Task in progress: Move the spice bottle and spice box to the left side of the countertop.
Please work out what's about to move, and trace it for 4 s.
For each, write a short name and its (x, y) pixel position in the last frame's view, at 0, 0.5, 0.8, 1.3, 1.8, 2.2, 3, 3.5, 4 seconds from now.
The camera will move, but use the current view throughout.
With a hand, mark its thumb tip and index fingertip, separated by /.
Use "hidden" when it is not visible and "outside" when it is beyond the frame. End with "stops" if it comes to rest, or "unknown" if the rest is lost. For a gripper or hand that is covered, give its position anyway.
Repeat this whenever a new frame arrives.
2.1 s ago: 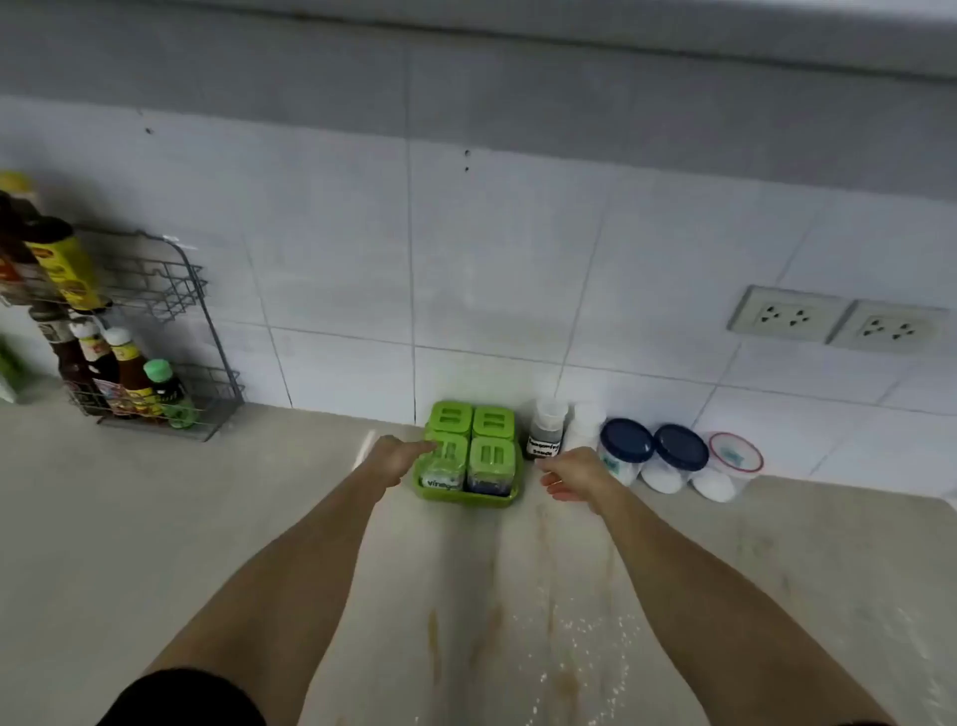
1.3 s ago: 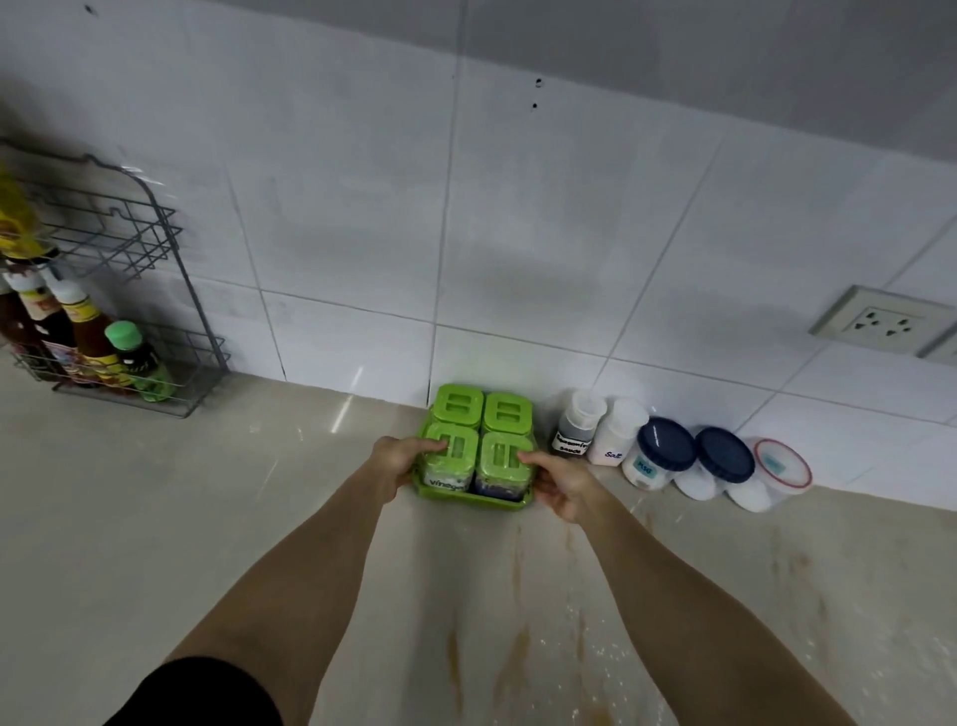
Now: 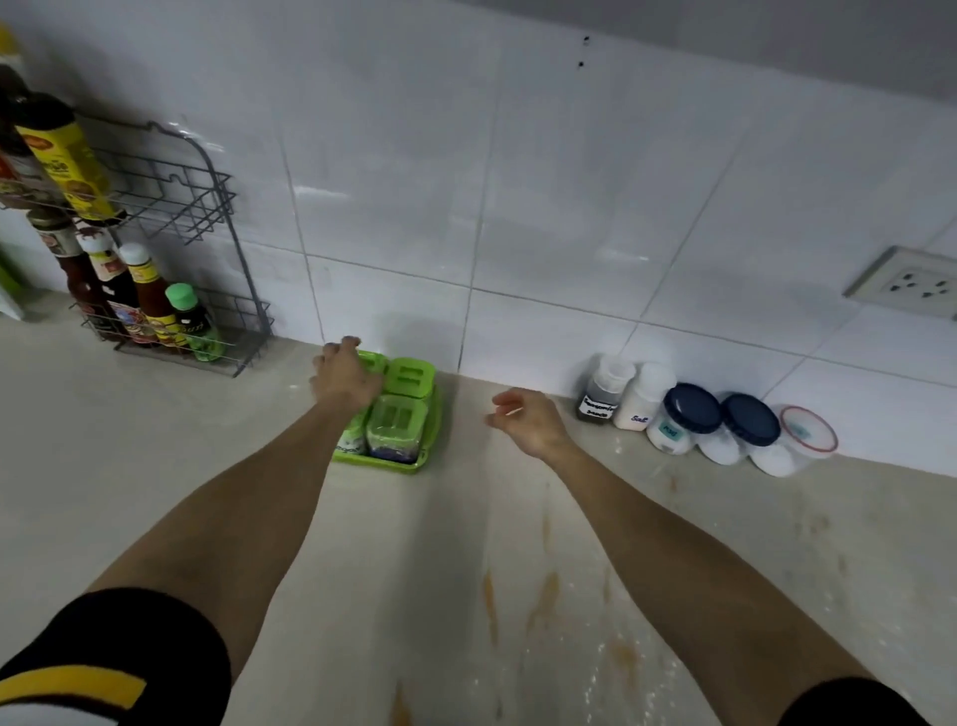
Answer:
spice bottle with black label: (604, 389) (604, 389) (608, 401) (591, 411) (435, 467) (312, 464) stops
white salt bottle: (644, 397) (644, 397) (644, 398) (636, 410) (515, 476) (375, 474) (368, 468) stops
left hand: (386, 378)/(366, 343) (613, 377)/(617, 338) (619, 388)/(622, 355) (600, 401)/(603, 368) (424, 472)/(436, 426) (302, 466)/(322, 422) (337, 446)/(353, 401) (610, 448)/(604, 419) (713, 439)/(674, 397)
right hand: (491, 416)/(498, 405) (666, 395)/(668, 358) (649, 399)/(651, 361) (642, 410)/(639, 371) (508, 475)/(510, 434) (365, 479)/(380, 434) (386, 481)/(398, 424) (665, 476)/(668, 439) (739, 438)/(765, 409)

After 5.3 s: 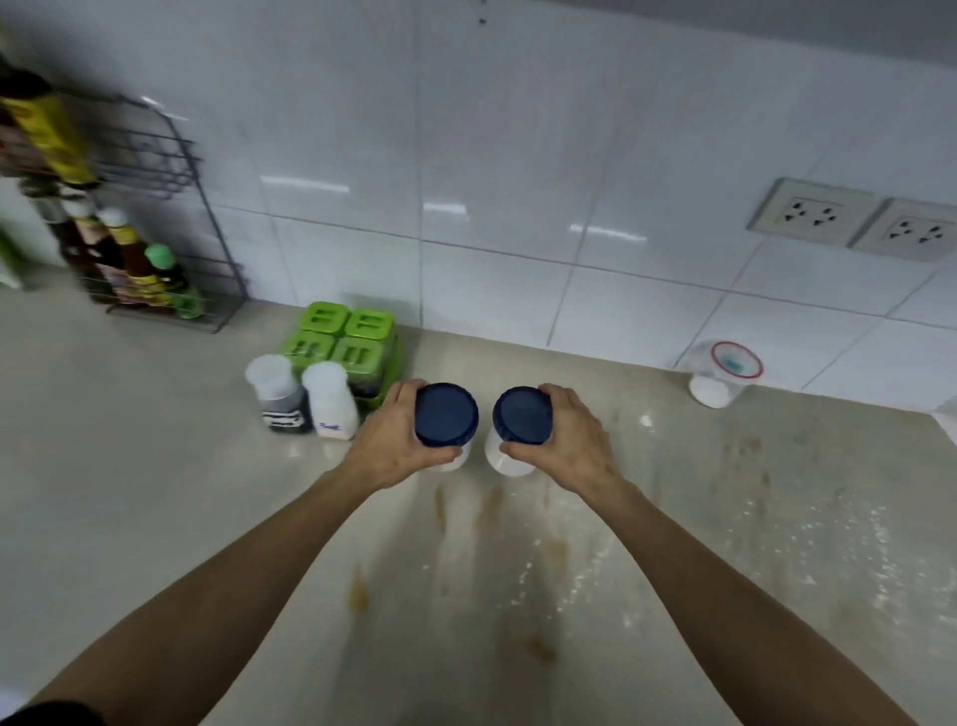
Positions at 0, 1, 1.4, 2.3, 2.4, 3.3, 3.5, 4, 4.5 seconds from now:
blue-lidded jar with teal label: (446, 424) (269, 454) (264, 454) (255, 456) stops
blue-lidded white jar: (520, 428) (330, 459) stops
clear container with red rim: (725, 373) (725, 373) (725, 373) (725, 373) (719, 374) (639, 392) (557, 434) (299, 535) (273, 523)
left hand: (461, 452)/(428, 384) (264, 481)/(236, 421) (273, 469)/(238, 398) (503, 416)/(495, 386) (503, 418)/(495, 390) (498, 448)/(487, 413) (436, 518)/(432, 471) (207, 572)/(220, 519) (217, 569)/(215, 517)
right hand: (500, 449)/(538, 390) (291, 489)/(340, 429) (301, 484)/(358, 419) (698, 381)/(721, 362) (710, 372)/(741, 352) (621, 399)/(664, 369) (530, 457)/(572, 406) (253, 580)/(307, 488) (225, 569)/(301, 491)

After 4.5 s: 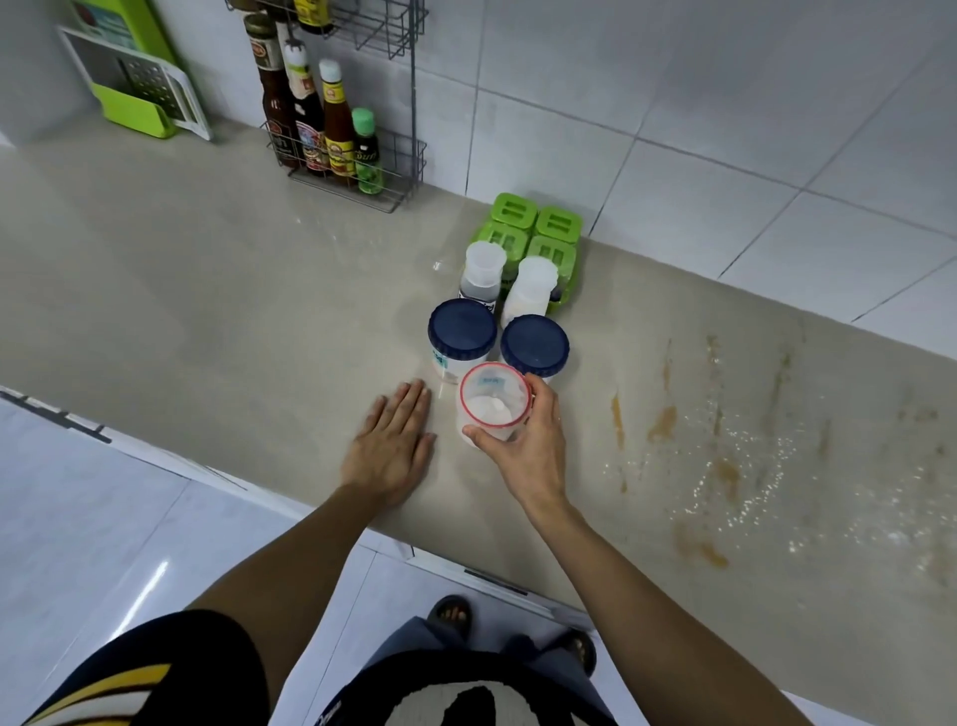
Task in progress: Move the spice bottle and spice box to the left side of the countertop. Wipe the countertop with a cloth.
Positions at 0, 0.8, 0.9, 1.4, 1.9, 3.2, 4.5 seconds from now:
purple cloth: hidden hidden hidden outside outside outside (747, 566)
left hand: (430, 432)/(422, 387) (535, 489)/(529, 482) (595, 499)/(588, 489) outside outside outside (537, 497)/(521, 450)
right hand: (462, 432)/(521, 377) (599, 474)/(607, 457) (650, 489)/(653, 477) outside outside outside (678, 544)/(695, 496)

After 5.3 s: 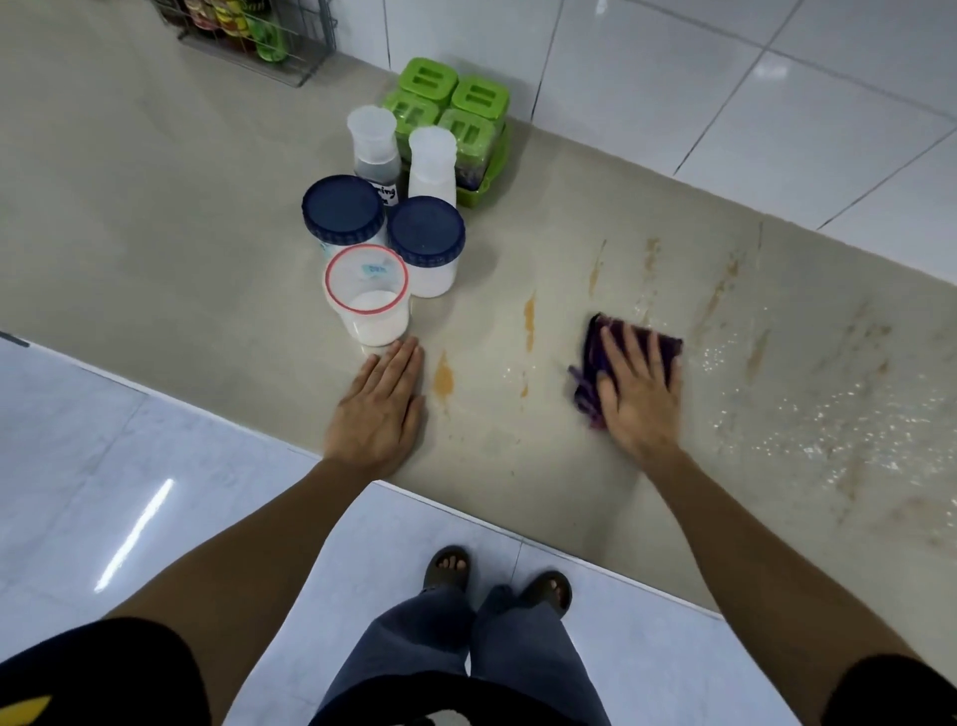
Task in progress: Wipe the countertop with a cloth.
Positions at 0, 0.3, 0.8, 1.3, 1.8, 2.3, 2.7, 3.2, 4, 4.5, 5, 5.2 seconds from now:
purple cloth: (630, 367) (530, 317) (578, 361) (641, 501) (447, 399) (506, 396) (511, 465) (697, 302) (675, 296) (616, 292) (625, 185) (584, 206)
left hand: (419, 394)/(412, 349) (417, 395)/(413, 348) (414, 396)/(412, 349) (379, 415)/(366, 368) (369, 419)/(356, 370) (367, 418)/(354, 369) (409, 416)/(404, 366) (523, 311)/(512, 267) stops
right hand: (606, 375)/(611, 335) (502, 337)/(500, 293) (547, 371)/(558, 325) (609, 499)/(607, 443) (421, 407)/(411, 358) (476, 402)/(471, 352) (500, 478)/(488, 422) (654, 314)/(667, 280) (639, 317)/(639, 280) (588, 322)/(582, 280) (590, 189)/(603, 164) (545, 227)/(542, 190)

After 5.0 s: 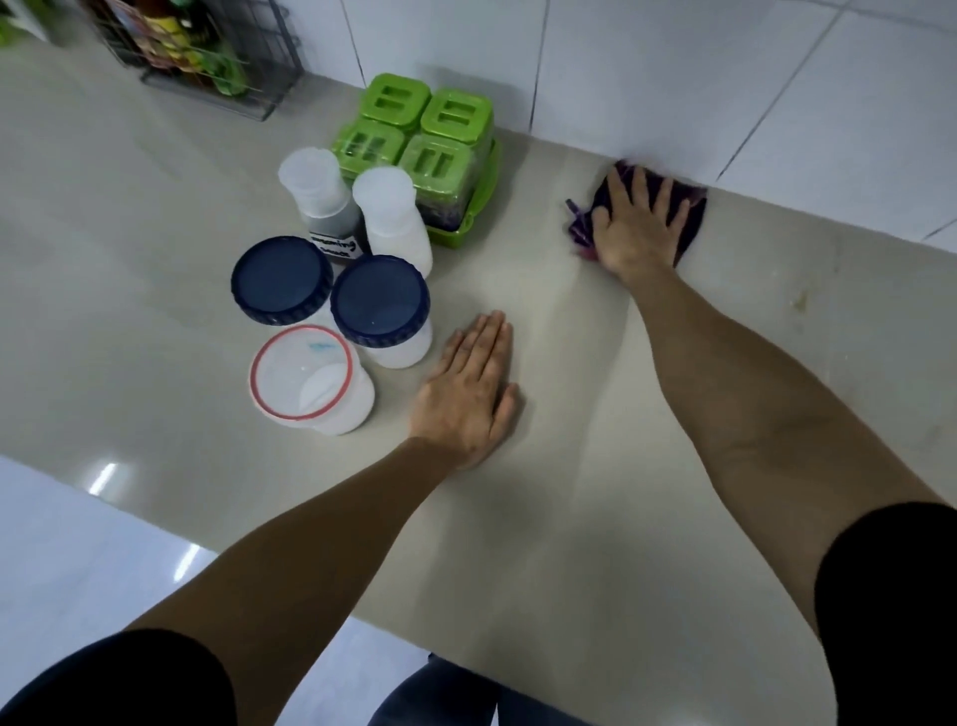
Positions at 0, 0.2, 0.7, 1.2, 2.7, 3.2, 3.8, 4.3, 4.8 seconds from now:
purple cloth: (641, 214) (582, 250) (715, 492) (673, 641) (921, 599) (860, 426) (915, 470) (887, 530) (828, 267)
left hand: (514, 382)/(502, 323) (512, 384)/(501, 323) (525, 415)/(520, 349) (520, 523)/(520, 448) (718, 528)/(704, 450) (714, 525)/(699, 448) (717, 528)/(700, 448) (705, 421)/(685, 354) (703, 416)/(684, 349)
right hand: (603, 211)/(620, 176) (545, 265)/(541, 219) (667, 499)/(677, 436) (622, 657)/(632, 576) (892, 619)/(885, 539) (812, 434)/(813, 378) (857, 477)/(862, 416) (854, 542)/(845, 471) (785, 268)/(794, 229)

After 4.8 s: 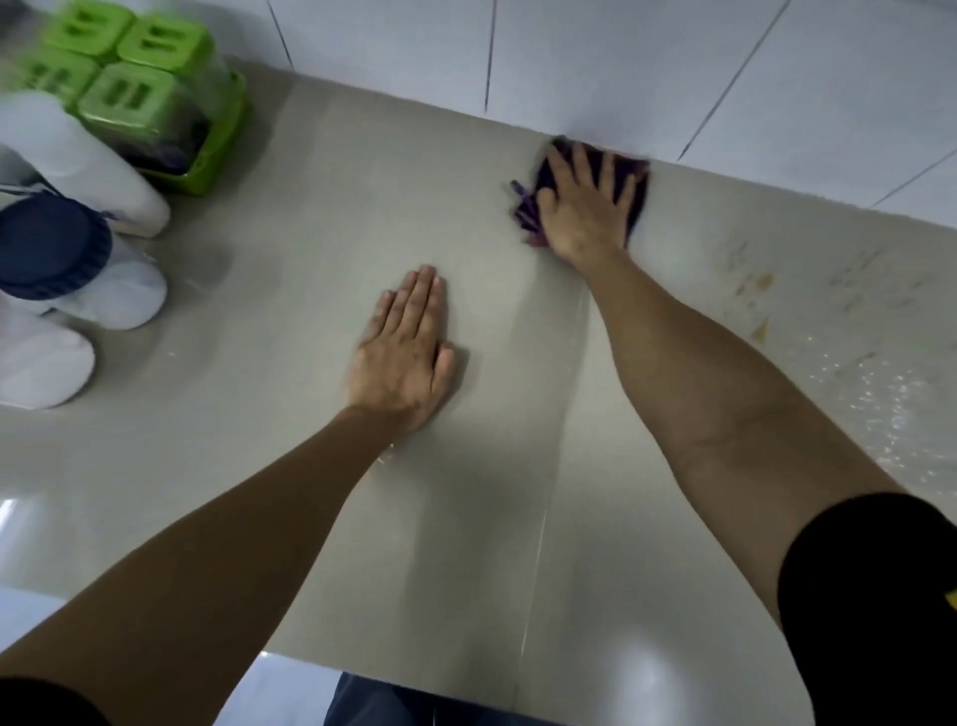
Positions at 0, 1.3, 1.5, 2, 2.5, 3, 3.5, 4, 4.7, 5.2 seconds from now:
purple cloth: (588, 190) (607, 347) (463, 329) (482, 463) (400, 498) (775, 664) outside (924, 575) (842, 557) (887, 447)
left hand: (448, 344)/(434, 279) (268, 438)/(264, 368) (260, 446)/(255, 376) (253, 451)/(249, 379) (292, 464)/(300, 386) (623, 546)/(616, 467) (703, 501)/(693, 430) stops
right hand: (546, 193)/(557, 155) (541, 340)/(567, 294) (400, 335)/(421, 283) (442, 488)/(450, 417) (354, 526)/(366, 456) (719, 667)/(734, 594) (915, 518)/(943, 470) (877, 590)/(872, 514) (810, 586)/(805, 510) (829, 444)/(847, 393)

